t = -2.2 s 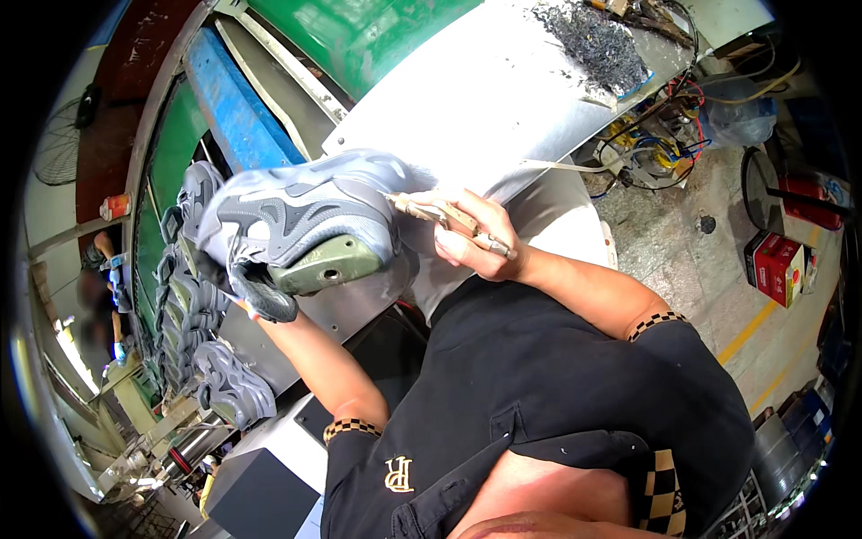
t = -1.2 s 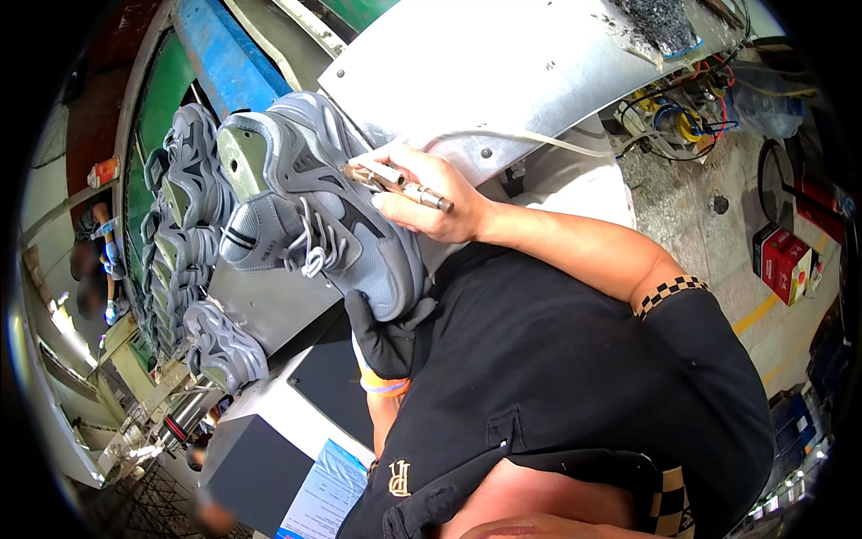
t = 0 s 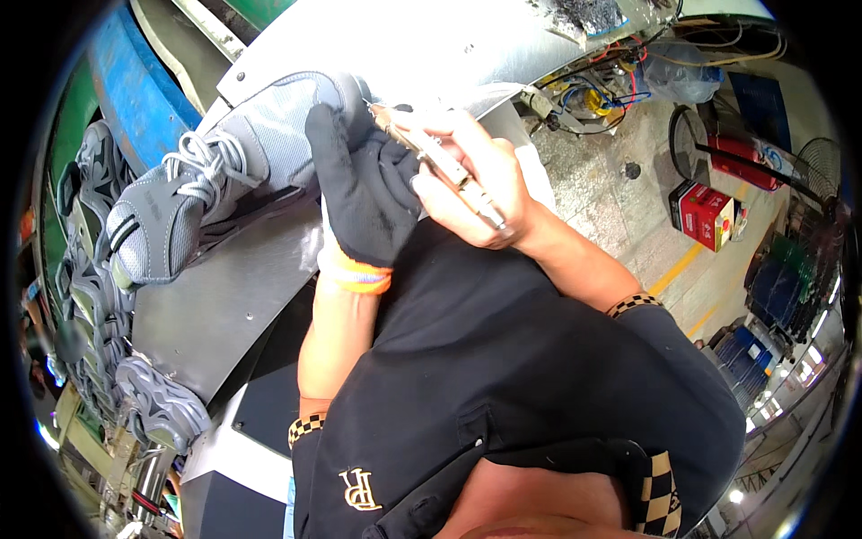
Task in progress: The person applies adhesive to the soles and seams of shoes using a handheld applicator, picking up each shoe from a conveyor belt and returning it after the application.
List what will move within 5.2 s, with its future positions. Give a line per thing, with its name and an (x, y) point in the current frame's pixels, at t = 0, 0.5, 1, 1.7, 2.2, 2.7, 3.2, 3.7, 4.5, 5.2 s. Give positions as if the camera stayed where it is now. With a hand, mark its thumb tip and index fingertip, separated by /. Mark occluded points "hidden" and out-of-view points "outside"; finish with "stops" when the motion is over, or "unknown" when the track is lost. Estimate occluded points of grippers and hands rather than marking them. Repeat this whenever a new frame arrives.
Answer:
handheld adhesive applicator: (438, 162) (498, 14) (492, 13) (500, 18) (587, 17) (641, 172) outside (366, 115) (406, 159) (312, 162)
gray sneaker: (236, 168) (212, 153) hidden hidden hidden hidden hidden hidden hidden hidden
gray sneaker: (98, 168) (98, 168) (98, 168) (80, 198) (171, 287) (193, 232) (162, 179) (156, 170) (189, 182) (208, 232)
left hand: (338, 128)/(404, 104) (193, 277)/(139, 226) unknown
right hand: (422, 180)/(407, 120) (473, 21)/(463, 24) (489, 19)/outside (488, 22)/outside (572, 13)/outside (584, 251)/(484, 18) unknown

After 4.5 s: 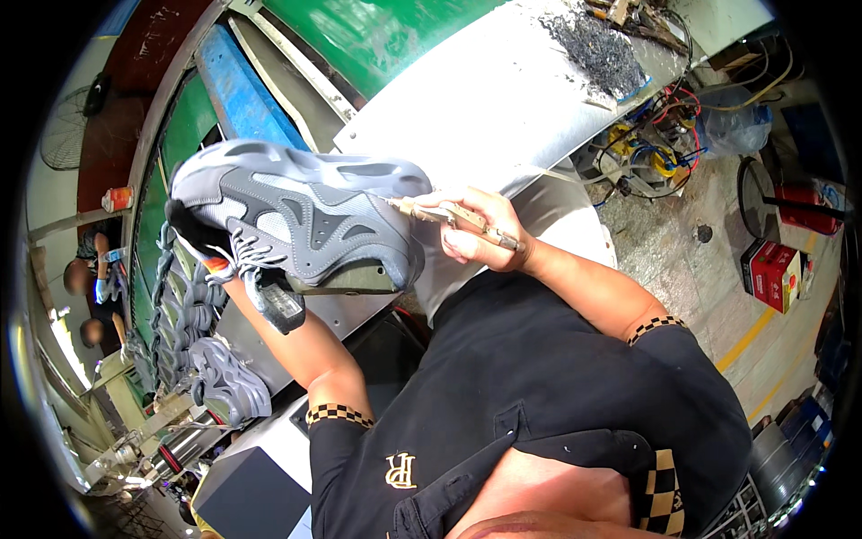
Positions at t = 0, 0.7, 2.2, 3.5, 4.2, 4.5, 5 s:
handheld adhesive applicator: (461, 221) (395, 219) (449, 252) (468, 189) (540, 121) (562, 100) (591, 76)
gray sneaker: (303, 218) (311, 258) (334, 244) (341, 214) (388, 201) (297, 139) (296, 49)
left hand: (180, 197)/(194, 158) (275, 345)/(292, 319) (352, 310)/(409, 288) (410, 223)/(408, 185) (323, 177)/(325, 153) (265, 83)/(282, 75) (250, 9)/(246, 13)
right hand: (452, 238)/(420, 206) (383, 233)/(364, 202) (438, 269)/(416, 241) (440, 255)/(421, 201) (345, 311)/(293, 238) (338, 224)/(293, 142) (571, 97)/(602, 62)

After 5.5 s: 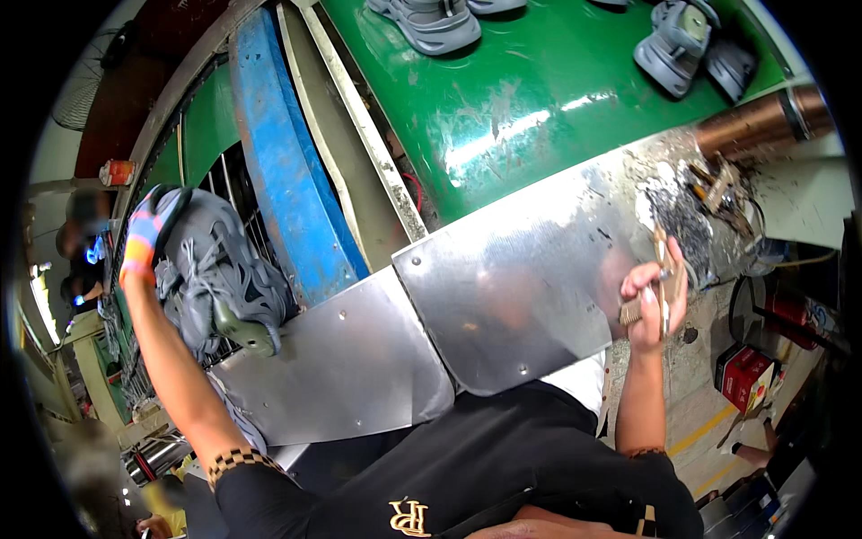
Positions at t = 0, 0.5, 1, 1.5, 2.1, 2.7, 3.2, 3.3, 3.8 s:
handheld adhesive applicator: (663, 276) (687, 282) (628, 513) (577, 435) (531, 395) (522, 397) (516, 380) (506, 379) (459, 370)
gray sneaker: (222, 269) (304, 472) outside (454, 506) (404, 381) (386, 348) (365, 336) (358, 335) (366, 369)
left hand: (181, 198)/(173, 188) (234, 501)/(166, 495) (443, 516)/(370, 508) (355, 431)/(282, 269) (242, 290)/(248, 182) (216, 272)/(240, 201) (218, 327)/(239, 275) (248, 352)/(246, 306) (345, 448)/(353, 419)
right hand: (652, 290)/(673, 240) (680, 280)/(691, 244) (604, 533)/(614, 483) (549, 450)/(544, 406) (518, 407)/(509, 367) (510, 409)/(501, 369) (503, 394)/(487, 357) (493, 391)/(476, 357) (443, 384)/(439, 342)

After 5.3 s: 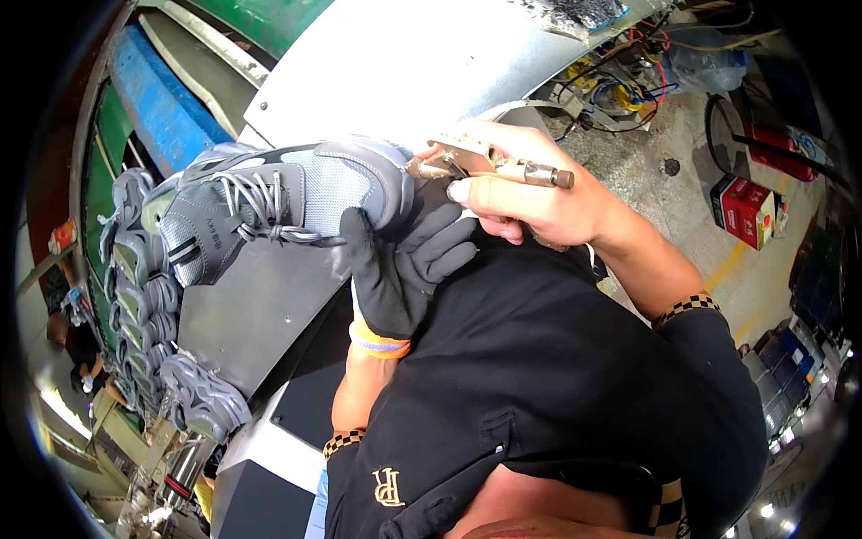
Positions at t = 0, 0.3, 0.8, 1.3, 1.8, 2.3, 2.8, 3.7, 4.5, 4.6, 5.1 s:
handheld adhesive applicator: (485, 163) (485, 168) (473, 76) (539, 19) (533, 25) (557, 31) (549, 25) (598, 103) (52, 175) (78, 137) (347, 131)
gray sneaker: (283, 199) (274, 190) (266, 165) (285, 161) hidden outside stops
gray sneaker: (131, 212) (131, 212) (131, 212) (131, 212) (135, 210) (137, 209) (140, 208) (246, 256) (221, 220) (213, 213) (219, 181)
left hand: (338, 210)/(429, 186) (335, 175)/(429, 147) (370, 167)/(395, 123) (235, 265)/(189, 238) outside (139, 176)/(117, 167) (125, 223)/(118, 215) (283, 243)/(175, 195) unknown
right hand: (461, 194)/(424, 167) (454, 192)/(436, 153) (453, 91)/(429, 49) (522, 18)/outside (519, 30)/outside (536, 40)/outside (537, 28)/outside (591, 108)/(580, 67) unknown

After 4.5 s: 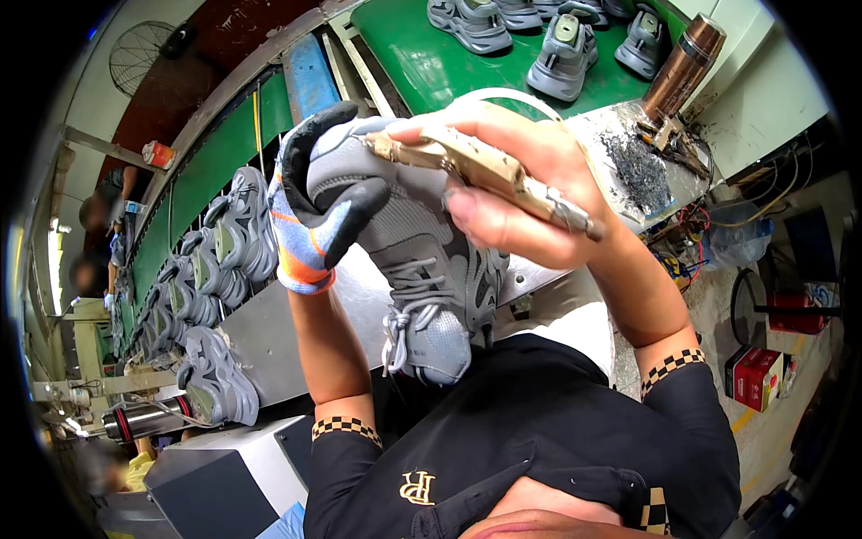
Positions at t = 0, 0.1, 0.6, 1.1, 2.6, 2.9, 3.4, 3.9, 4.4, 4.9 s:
handheld adhesive applicator: (482, 168) (477, 162) (516, 242) (509, 266) (446, 287) (444, 278) (470, 290) (542, 298) (549, 287) (568, 206)
gray sneaker: (418, 249) (410, 242) (395, 225) (386, 227) (346, 298) (369, 293) (378, 276) (401, 273) (410, 255) (375, 254)
left hand: (380, 190)/(347, 107) (376, 180)/(348, 104) (327, 158)/(317, 104) (303, 147)/(305, 112) (314, 379)/(328, 361) (371, 375)/(390, 363) (389, 342)/(423, 330) (433, 306)/(491, 310) (462, 254)/(522, 254) (469, 306)/(443, 236)
right hand: (461, 208)/(416, 147) (463, 201)/(419, 144) (503, 258)/(486, 206) (497, 282)/(484, 239) (435, 296)/(429, 261) (432, 288)/(424, 259) (461, 302)/(439, 281) (529, 311)/(506, 293) (533, 295)/(526, 263) (562, 218)/(550, 191)

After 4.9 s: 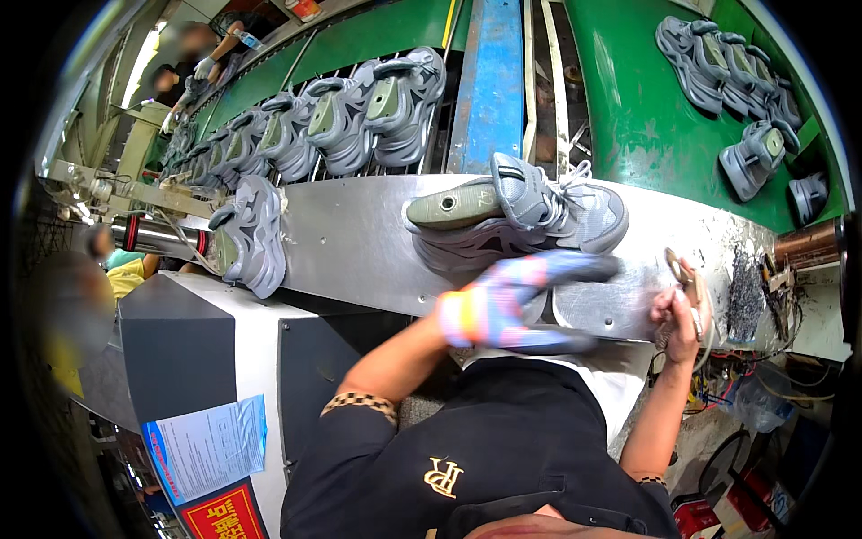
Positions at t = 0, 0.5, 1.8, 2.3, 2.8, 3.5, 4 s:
handheld adhesive applicator: (687, 286) (710, 300) (713, 308) (736, 337) (700, 371) (678, 341) (667, 233)
gray sneaker: (519, 216) (540, 201) (656, 44) stops
gray sneaker: (404, 105) (404, 105) (427, 97) (540, 235) (552, 262) (538, 252) (542, 239)
left hand: (577, 324)/(592, 243) (481, 198)/(474, 152) (432, 77)/(423, 78) (582, 339)/(606, 297) (626, 305)/(666, 254) (531, 202)/(527, 74) (549, 154)/(552, 64)
right hand: (679, 293)/(678, 260) (706, 300)/(711, 271) (716, 295)/(728, 268) (741, 319)/(748, 302) (700, 364)/(712, 336) (658, 363)/(675, 279) (639, 248)/(643, 163)

